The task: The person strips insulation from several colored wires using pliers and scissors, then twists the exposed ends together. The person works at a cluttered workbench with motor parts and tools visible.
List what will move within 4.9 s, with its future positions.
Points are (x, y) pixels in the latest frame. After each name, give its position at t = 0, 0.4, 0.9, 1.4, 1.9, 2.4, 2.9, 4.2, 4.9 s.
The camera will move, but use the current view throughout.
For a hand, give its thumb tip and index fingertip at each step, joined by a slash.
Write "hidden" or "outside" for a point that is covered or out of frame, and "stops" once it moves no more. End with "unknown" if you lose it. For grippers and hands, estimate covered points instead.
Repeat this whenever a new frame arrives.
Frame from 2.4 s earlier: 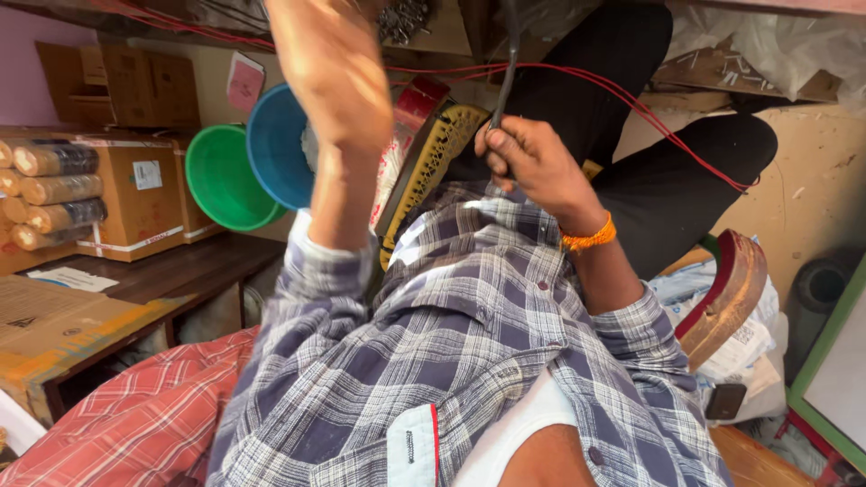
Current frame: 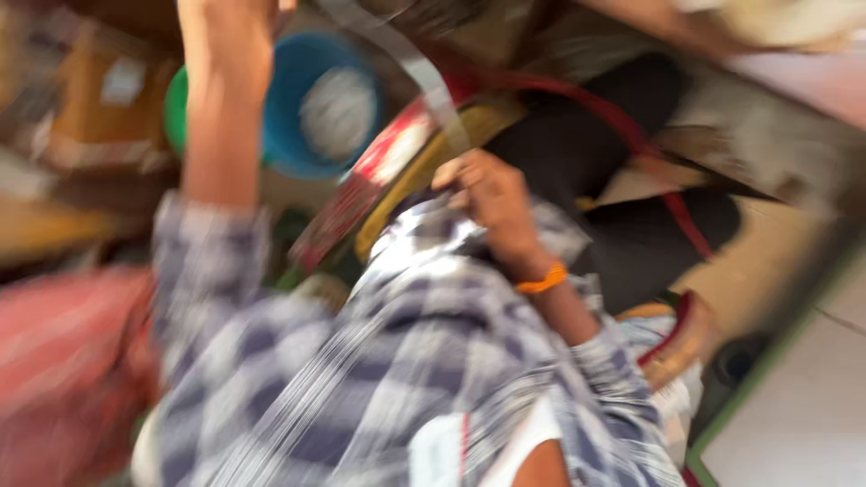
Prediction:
gray cable with colored inner wires: (428, 84) (447, 125) (468, 125) (488, 151) (474, 141) (474, 138) (502, 121) (629, 128) (617, 148)
steel scissors: hidden hidden hidden hidden hidden outside outside (596, 205) (588, 217)
right hand: (461, 165)/(445, 185) (487, 157)/(495, 150) (800, 247)/(785, 240) outside outside outside outside (580, 228)/(602, 191) (571, 241)/(582, 202)

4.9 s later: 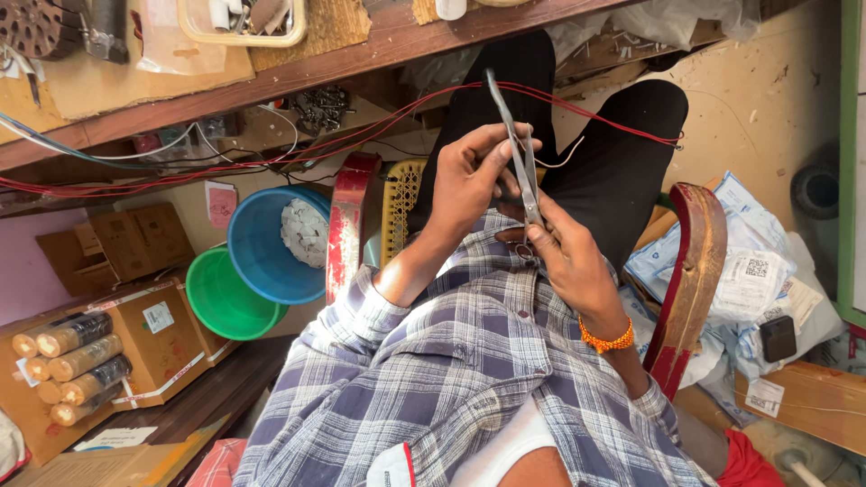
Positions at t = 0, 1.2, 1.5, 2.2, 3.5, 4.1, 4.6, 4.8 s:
gray cable with colored inner wires: (509, 129) (514, 122) (512, 123) (527, 141) (548, 176) (521, 173) (499, 188) (472, 162)
steel scissors: (529, 196) (524, 186) (520, 181) (563, 139) (588, 155) (535, 164) (515, 173) (495, 149)
left hand: (507, 145)/(521, 127) (515, 134)/(525, 121) (515, 139)/(526, 130) (518, 159)/(527, 140) (554, 193)/(538, 170) (512, 173)/(510, 162) (494, 184)/(490, 181) (460, 153)/(457, 156)
right hand: (528, 225)/(517, 187) (523, 207)/(529, 159) (526, 201)/(526, 156) (527, 149)/(535, 133) (558, 164)/(557, 169) (519, 178)/(524, 180) (496, 195)/(507, 205) (475, 164)/(481, 178)

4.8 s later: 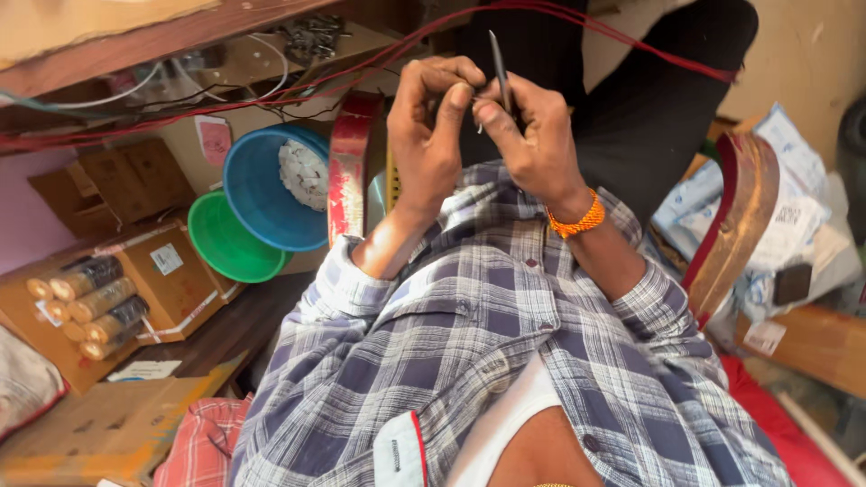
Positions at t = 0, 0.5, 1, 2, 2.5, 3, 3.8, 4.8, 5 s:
gray cable with colored inner wires: (476, 103) (492, 121) (463, 86) (474, 52) (522, 81) (544, 96) (557, 157) stops
steel scissors: (503, 87) (520, 117) (485, 100) (695, 152) (587, 207) (610, 210) (611, 185) (582, 186) (578, 180)
left hand: (463, 92)/(459, 96) (486, 103)/(500, 97) (447, 74)/(462, 79) (462, 62)/(475, 52) (506, 113)/(513, 87) (531, 114)/(542, 88) (546, 150)/(553, 145) (541, 145)/(535, 147) (538, 138)/(534, 141)
right hand: (481, 107)/(487, 121) (510, 119)/(486, 118) (467, 104)/(468, 121) (652, 154)/(687, 114) (601, 232)/(612, 222) (615, 260)/(616, 230) (624, 256)/(625, 175) (597, 263)/(582, 194) (592, 256)/(581, 188)

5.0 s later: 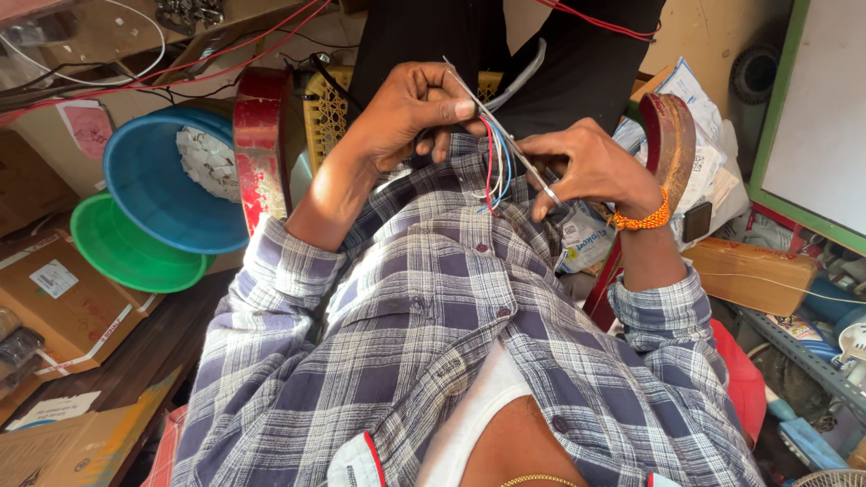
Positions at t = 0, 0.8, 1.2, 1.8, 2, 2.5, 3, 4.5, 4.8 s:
gray cable with colored inner wires: (487, 122) (488, 90) (500, 32) (521, 64) (527, 86) (524, 113) (540, 120) (512, 138) (515, 124)
steel scissors: (511, 145) (713, 146) (540, 176) (524, 177) (561, 207) stops
left hand: (467, 103)/(463, 106) (475, 78)/(470, 113) (494, 47)/(505, 47) (518, 66)/(524, 32) (524, 85)/(518, 72) (528, 103)/(533, 101) (547, 113)/(546, 99) (508, 138)/(500, 125) (514, 124)/(529, 102)
right hand: (531, 218)/(514, 150) (628, 202)/(637, 154) (520, 224)/(560, 203) (537, 219)/(550, 206) (557, 233)/(568, 199) (581, 113)/(572, 92) (589, 97)/(600, 96) (615, 65)/(603, 83) (721, 56)/(670, 74)

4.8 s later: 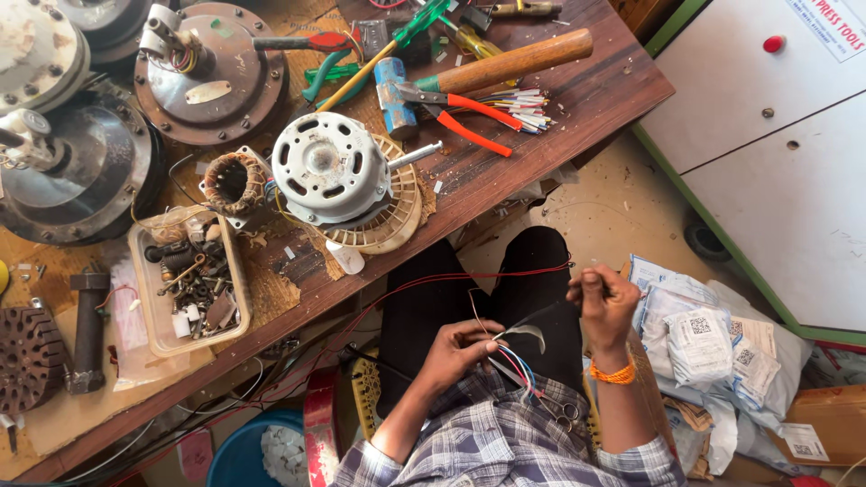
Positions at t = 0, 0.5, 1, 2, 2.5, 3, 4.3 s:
gray cable with colored inner wires: (497, 345) (490, 331) (500, 337) (484, 331) (474, 325) (456, 328) (469, 327)
left hand: (495, 345)/(501, 329) (485, 328)/(489, 317) (492, 335)/(497, 322) (476, 330)/(482, 318) (467, 323)/(470, 313) (451, 330)/(450, 314) (463, 328)/(461, 318)
right hand: (584, 273)/(573, 287) (603, 277)/(589, 290) (605, 272)/(594, 280) (571, 286)/(570, 292) (599, 294)/(603, 294) (573, 303)/(572, 299) (569, 320)/(567, 314)

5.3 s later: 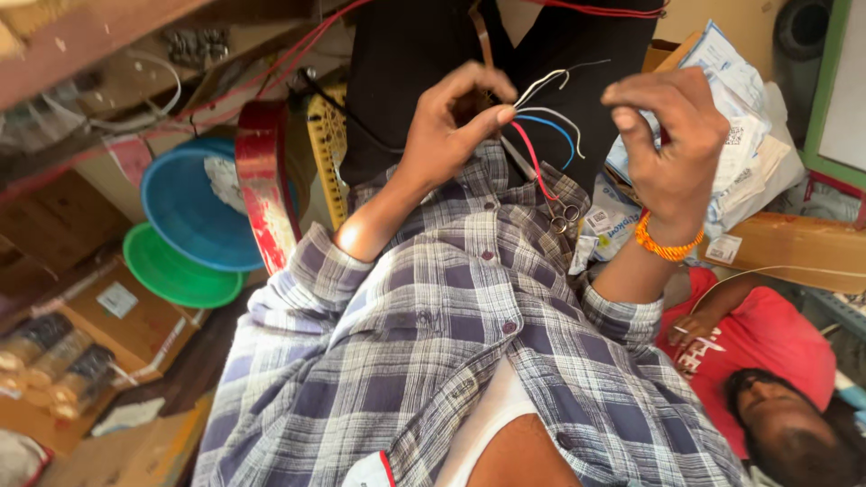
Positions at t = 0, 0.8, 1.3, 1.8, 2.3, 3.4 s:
gray cable with colored inner wires: (517, 112) (537, 100) (490, 36) (489, 62) (526, 78) (537, 92)
left hand: (513, 110)/(508, 96) (525, 102)/(534, 73) (484, 23)/(462, 13) (483, 42)/outside (516, 57)/(523, 41) (534, 88)/(559, 38)
right hand: (615, 107)/(620, 103) (673, 12)/(655, 12) (650, 9)/(644, 5) (630, 31)/(621, 26) (737, 33)/(726, 25) outside

